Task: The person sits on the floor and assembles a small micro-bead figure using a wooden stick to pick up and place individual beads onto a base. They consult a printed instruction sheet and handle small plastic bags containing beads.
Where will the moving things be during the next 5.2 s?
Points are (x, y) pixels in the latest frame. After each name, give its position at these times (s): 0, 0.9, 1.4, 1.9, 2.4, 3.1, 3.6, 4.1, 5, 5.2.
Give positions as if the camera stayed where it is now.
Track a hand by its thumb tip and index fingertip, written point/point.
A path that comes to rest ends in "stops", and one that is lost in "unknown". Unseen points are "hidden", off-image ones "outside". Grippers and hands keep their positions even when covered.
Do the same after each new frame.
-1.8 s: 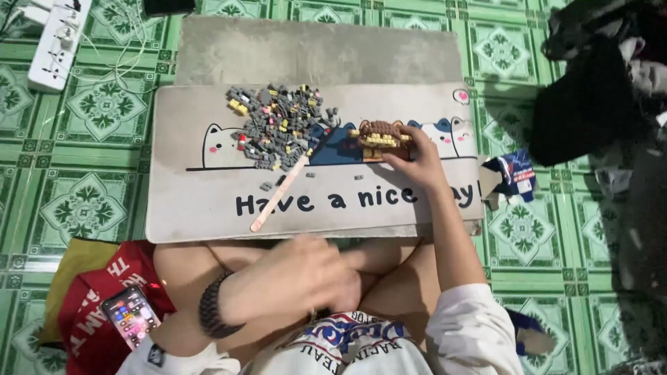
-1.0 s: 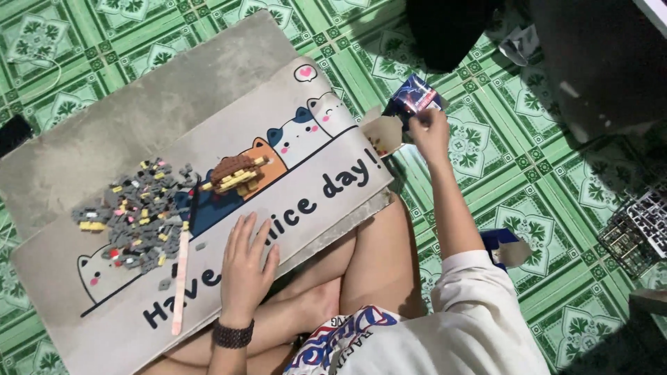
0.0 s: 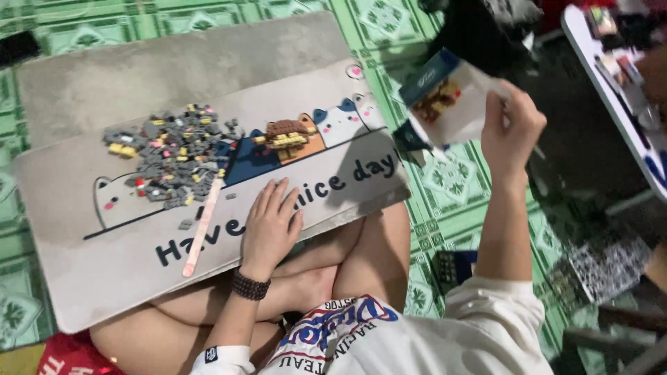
blue carton with white interior: (414, 139) (414, 139) (430, 113) (350, 133) (329, 239) (344, 284) (348, 275) (351, 266) (306, 316) (303, 316)
blue carton with red and yellow bricks: (450, 101) (404, 158) (418, 152) stops
printed instruction sheet: hidden hidden hidden hidden hidden hidden hidden hidden (438, 136) (401, 169)
left hand: (301, 211)/(298, 190) (299, 209)/(301, 190) (297, 208)/(300, 188) (294, 207)/(285, 193) (265, 218)/(274, 196) (344, 252)/(350, 248) unknown
right hand: (494, 94)/(494, 88) (413, 155)/(421, 168) (441, 122)/(445, 119) (390, 174)/(382, 178) (376, 260)/(365, 238) (477, 147)/(483, 138) (486, 129)/(494, 128) unknown

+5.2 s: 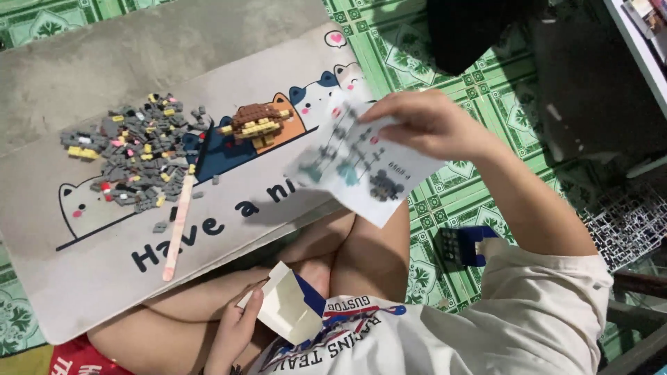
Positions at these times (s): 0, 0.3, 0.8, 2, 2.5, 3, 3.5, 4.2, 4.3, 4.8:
blue carton with white interior: (289, 304) (281, 301) (279, 306) (281, 298) (281, 294) (283, 290) (280, 289) (272, 286) stops
printed instruction sheet: (363, 158) (317, 190) (311, 172) (295, 196) (310, 174) (265, 191) (262, 181) (269, 178) (264, 179) (272, 171)
brown and yellow brick figure: (256, 124) (256, 124) (256, 124) (256, 124) (256, 124) (256, 124) (256, 124) (256, 124) (256, 124) (270, 115)
left hand: (260, 289)/(274, 277) (251, 289)/(268, 288) (246, 294)/(266, 292) (249, 290)/(255, 309) (248, 287)/(263, 295) (253, 283)/(243, 312) (247, 281)/(245, 302) (232, 282)/(243, 265) stops
right hand: (386, 127)/(366, 122) (341, 155)/(318, 152) (333, 150)/(311, 146) (319, 164)/(301, 154) (324, 144)/(310, 137) (281, 195)/(260, 182) (272, 169)/(266, 162) (286, 139)/(274, 131) (281, 137)/(274, 131) (278, 139)/(275, 134)

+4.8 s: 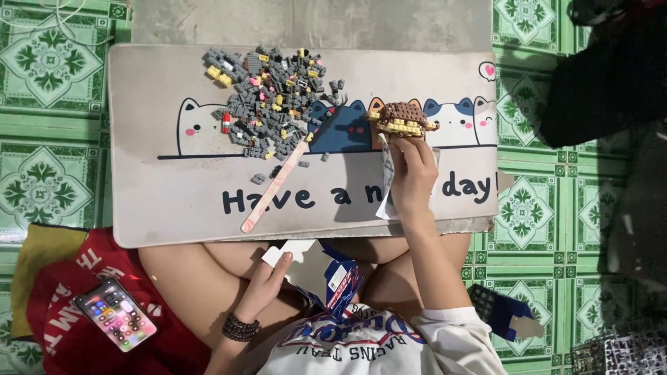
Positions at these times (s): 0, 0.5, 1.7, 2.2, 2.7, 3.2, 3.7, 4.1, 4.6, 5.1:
wooden craft stick: (274, 186) (274, 186) (274, 186) (274, 186) (274, 186) (274, 186) (274, 186) (280, 183) (191, 85) (192, 70)
blue carton with white interior: (323, 275) (324, 275) (325, 276) (325, 278) (341, 313) (320, 308) (324, 282) (335, 305) (318, 299) (323, 294)
printed instruction sheet: (396, 179) (399, 177) (391, 184) (417, 185) stops
left hand: (288, 255)/(295, 239) (288, 256)/(292, 240) (290, 256)/(299, 243) (298, 249)/(296, 278) (330, 278)/(304, 307) outside (274, 267)/(279, 248) (264, 217)/(261, 208) (172, 128)/(175, 129) (180, 100)/(169, 88)
right hand: (395, 145)/(395, 139) (403, 149)/(396, 142) (372, 185)/(384, 158) (370, 217)/(376, 205) (351, 312)/(335, 287) (355, 326)/(327, 288) (348, 302)/(334, 262) (362, 325)/(345, 282) (348, 308)/(330, 272) (354, 314)/(334, 268)

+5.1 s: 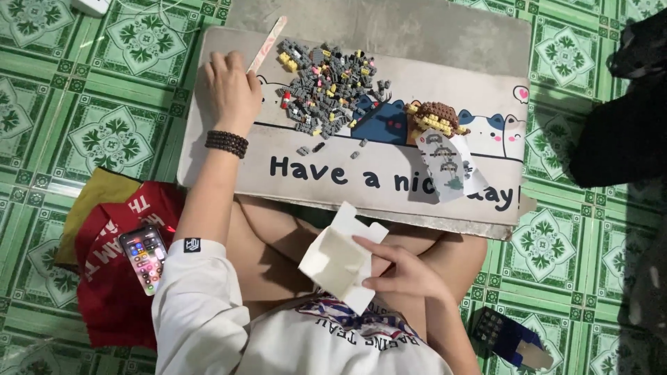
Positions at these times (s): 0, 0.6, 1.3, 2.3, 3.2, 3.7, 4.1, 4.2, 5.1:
wooden craft stick: (265, 50) (263, 46) (263, 46) hidden (302, 66) (335, 102) (341, 120) (337, 102) (340, 121)
blue carton with white interior: (340, 260) (366, 237) (366, 207) (350, 186) (347, 171) (350, 176) stops
pile of mostly gray micro bricks: (328, 86) (328, 86) (328, 86) (328, 86) (351, 62) (359, 73) (363, 79) (363, 78) (359, 52)
left hand: (250, 73)/(243, 62) (280, 129)/(254, 93) (277, 49)/(258, 18) (314, 27)/(322, 20) (290, 89)/(283, 79) (328, 137)/(328, 123) (333, 153)/(336, 136) (328, 126)/(334, 112) (312, 129)/(321, 129)
right hand: (366, 283)/(354, 239) (376, 214)/(375, 206) (379, 199)/(374, 183) (367, 186)/(381, 184) (359, 173)/(376, 168) (365, 182)/(384, 156) (366, 181)/(383, 156) (368, 183)/(384, 158) (371, 177)/(387, 156)

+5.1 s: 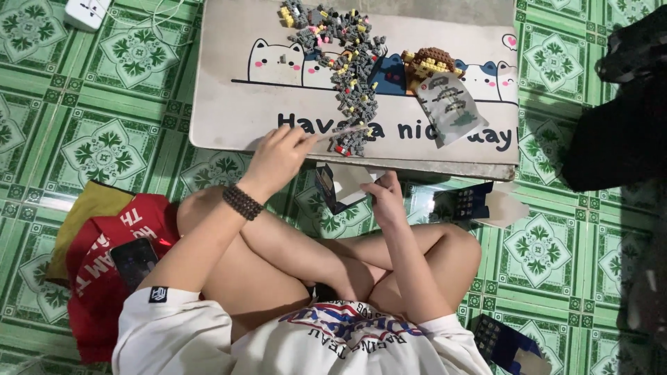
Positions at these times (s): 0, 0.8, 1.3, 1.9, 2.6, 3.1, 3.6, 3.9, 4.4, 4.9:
wooden craft stick: (331, 134) (324, 137) (334, 159) (345, 158) (356, 71) (345, 106) (340, 110) (329, 117) (365, 104) (370, 123)
blue carton with white interior: (347, 185) (348, 184) (347, 183) (354, 187) (354, 189) (354, 190) (355, 190) (356, 188) (366, 188) (370, 189)
pile of mostly gray micro bricks: (349, 68) (342, 65) (345, 62) (349, 59) (344, 55) (345, 57) (342, 52) stops
left hand: (305, 142)/(314, 142) (292, 153)/(300, 149) (296, 166)/(311, 158) (317, 154)/(326, 156) (325, 79)/(334, 78) (319, 104)/(330, 105) (316, 117)/(325, 115) (322, 154)/(326, 140) (343, 127)/(348, 119) (346, 119)/(352, 118)
right hand: (366, 188)/(382, 166) (362, 188)/(383, 160) (361, 186)/(384, 159) (371, 194)/(389, 163) (376, 197)/(393, 169) (376, 196)/(394, 170) (378, 197)/(396, 170) (376, 196)/(397, 166) (379, 197)/(405, 169) (383, 199)/(404, 171)

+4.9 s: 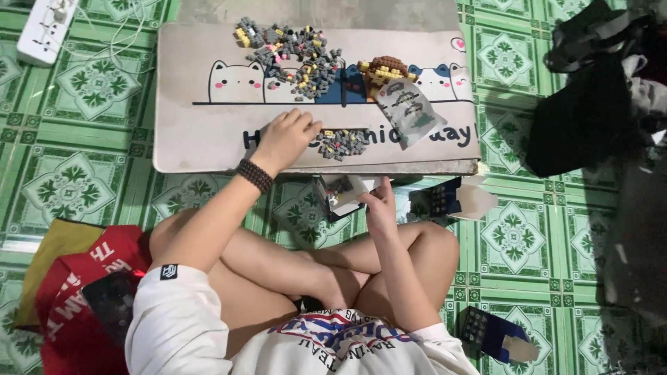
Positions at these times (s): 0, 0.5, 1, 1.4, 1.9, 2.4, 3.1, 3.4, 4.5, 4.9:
wooden craft stick: (336, 129) (339, 150) (316, 150) (334, 122) (343, 151) (356, 140) (348, 154) (370, 147) (346, 173) (287, 89)
left hand: (312, 127)/(317, 126) (311, 163)/(318, 157) (310, 184)/(312, 164) (326, 145)/(333, 131) (321, 150)/(325, 152) (333, 141)/(340, 141) (326, 135)/(327, 141) (351, 129)/(351, 135) (322, 179)/(329, 177) (276, 97)/(274, 100)
right hand: (358, 202)/(376, 172) (353, 201)/(374, 172) (349, 200)/(370, 172) (365, 203)/(387, 172) (369, 203)/(389, 172) (373, 201)/(399, 175) (373, 206)/(398, 177) (377, 204)/(404, 177) (366, 207)/(389, 175) (363, 199)/(389, 173)

